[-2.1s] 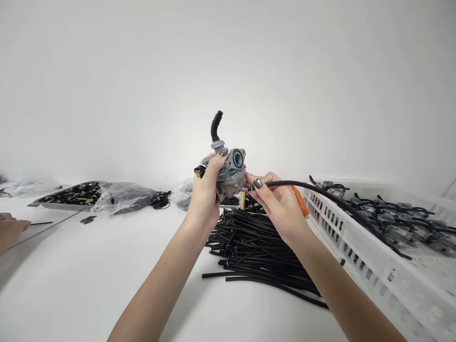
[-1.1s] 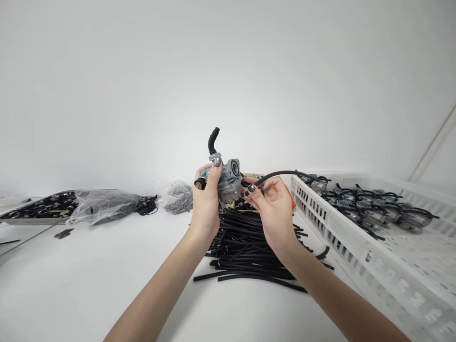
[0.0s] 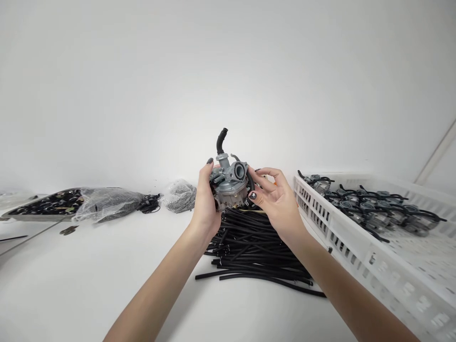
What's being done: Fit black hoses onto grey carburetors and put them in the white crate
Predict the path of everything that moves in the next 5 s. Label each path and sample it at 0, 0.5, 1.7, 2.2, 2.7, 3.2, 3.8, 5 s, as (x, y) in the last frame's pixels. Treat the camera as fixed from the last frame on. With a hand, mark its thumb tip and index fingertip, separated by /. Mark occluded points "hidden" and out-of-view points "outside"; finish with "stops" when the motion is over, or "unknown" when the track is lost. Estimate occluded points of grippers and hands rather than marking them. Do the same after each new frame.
grey carburetor: (229, 182) (233, 184) (242, 189) (232, 181) (229, 179) (233, 184) (235, 186) (241, 186)
long black hose: (251, 179) (255, 185) (219, 173) (240, 182) (235, 177) (242, 182) (244, 180) (248, 182)
right hand: (249, 191)/(258, 177) (254, 197)/(256, 158) (263, 204)/(262, 153) (264, 176)/(266, 169) (252, 196)/(246, 197) (261, 187)/(257, 190) (257, 186)/(259, 189) (255, 186)/(252, 175)

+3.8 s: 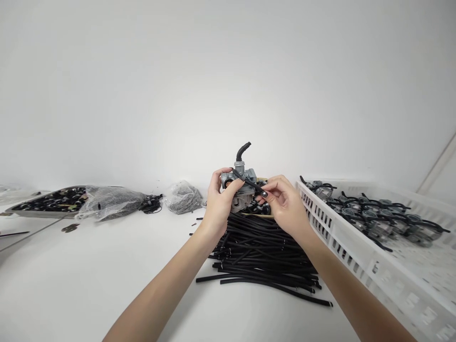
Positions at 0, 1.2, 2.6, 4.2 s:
long black hose: (249, 183) (253, 185) (249, 184) (238, 185)
left hand: (242, 179)/(233, 171) (246, 176)/(239, 158) (249, 186)/(240, 157) (222, 161)/(240, 168)
right hand: (262, 189)/(263, 193) (261, 189)/(257, 178) (257, 191)/(254, 180) (239, 209)/(255, 165)

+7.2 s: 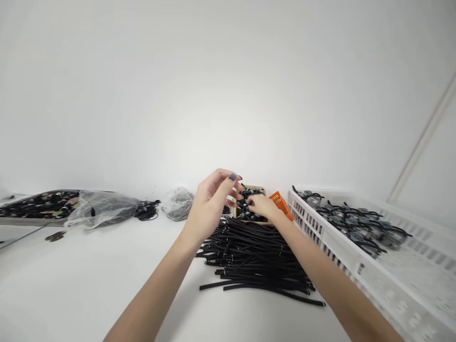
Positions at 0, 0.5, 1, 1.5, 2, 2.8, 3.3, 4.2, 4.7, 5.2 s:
grey cap with curved black rubber boot: hidden (256, 198) (272, 184) (283, 196) (288, 211) (290, 217) (286, 217) (284, 218) (282, 209) (288, 210)
left hand: (234, 175)/(238, 182) (248, 185)/(249, 193) (275, 192)/(267, 175) (285, 208)/(286, 179) (308, 237)/(297, 198) (312, 246)/(304, 208) (307, 249)/(308, 210) (309, 259)/(295, 211) (303, 245)/(294, 205) (288, 200)/(292, 198)
right hand: (247, 201)/(244, 200) (257, 200)/(257, 199) (271, 196)/(273, 188) (293, 207)/(292, 198) (291, 224)/(279, 216) (294, 232)/(284, 226) (283, 229)/(284, 226) (288, 226)/(278, 224) (284, 206)/(278, 208) (288, 202)/(279, 208)

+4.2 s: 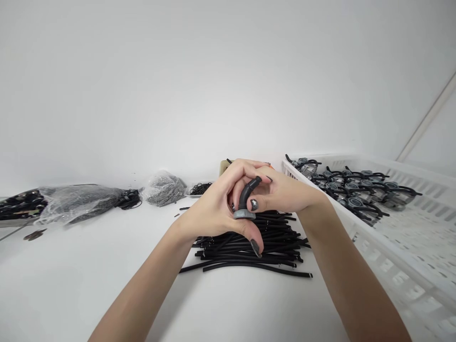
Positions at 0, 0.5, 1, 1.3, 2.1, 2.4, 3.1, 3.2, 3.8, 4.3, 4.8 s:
grey cap with curved black rubber boot: (244, 199) (244, 187) (249, 187) (245, 177) (240, 177) (238, 176) (238, 178) (238, 176) (236, 185) (238, 191) (238, 191)
left hand: (273, 257)/(264, 187) (272, 233)/(265, 179) (234, 173)/(264, 170) (245, 171)/(263, 164) (242, 184)/(257, 177) (247, 190)/(262, 168) (259, 202)/(258, 161) (261, 200)/(254, 157) (264, 222)/(250, 171) (264, 262)/(245, 176) (265, 241)/(239, 175)
right hand: (244, 211)/(240, 207) (240, 182)/(240, 185) (244, 176)/(239, 186) (237, 174)/(237, 182) (229, 175)/(228, 194) (226, 178)/(232, 199) (223, 183)/(247, 202) (223, 182)/(244, 200) (224, 190)/(252, 204) (230, 200)/(240, 212) (226, 200)/(242, 211)

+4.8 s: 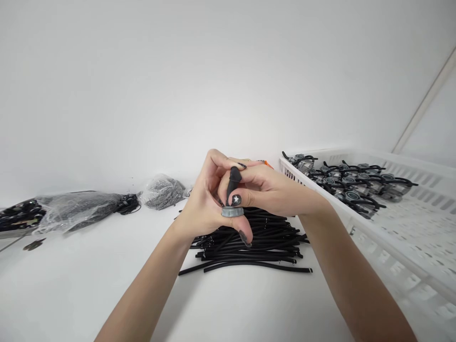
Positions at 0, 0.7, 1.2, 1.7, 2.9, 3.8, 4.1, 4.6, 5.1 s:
grey cap with curved black rubber boot: (232, 191) (234, 185) stops
left hand: (259, 239)/(233, 175) (262, 218)/(252, 170) (265, 211)/(250, 173) (267, 206)/(248, 178) (266, 200)/(249, 165) (262, 196)/(242, 163) (262, 198)/(242, 166) (262, 197)/(244, 179) (262, 198)/(247, 168)
right hand: (219, 201)/(237, 210) (222, 190)/(234, 205) (222, 181)/(235, 200) (221, 181)/(233, 196) (222, 181)/(241, 198) (219, 180)/(242, 198) (222, 183)/(246, 201) (223, 183)/(246, 195) (224, 183)/(248, 204)

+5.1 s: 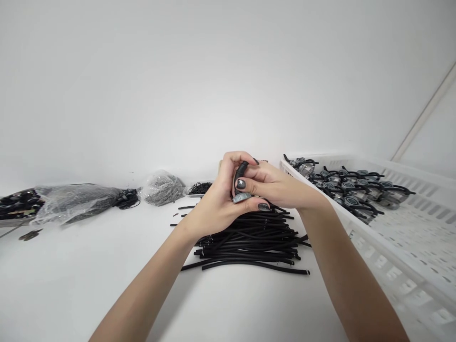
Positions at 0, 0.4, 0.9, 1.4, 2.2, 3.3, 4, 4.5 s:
left hand: (267, 199)/(253, 168) (266, 201)/(256, 172) (265, 198)/(252, 183) (267, 199)/(254, 178) (266, 198)/(255, 181) (266, 199)/(256, 182) (265, 198)/(257, 177) (264, 199)/(260, 173)
right hand: (232, 182)/(252, 204) (231, 184)/(253, 203) (231, 186)/(252, 192) (230, 188)/(248, 192) (231, 189)/(246, 192) (230, 190)/(245, 192) (229, 193)/(244, 197) (229, 191)/(240, 200)

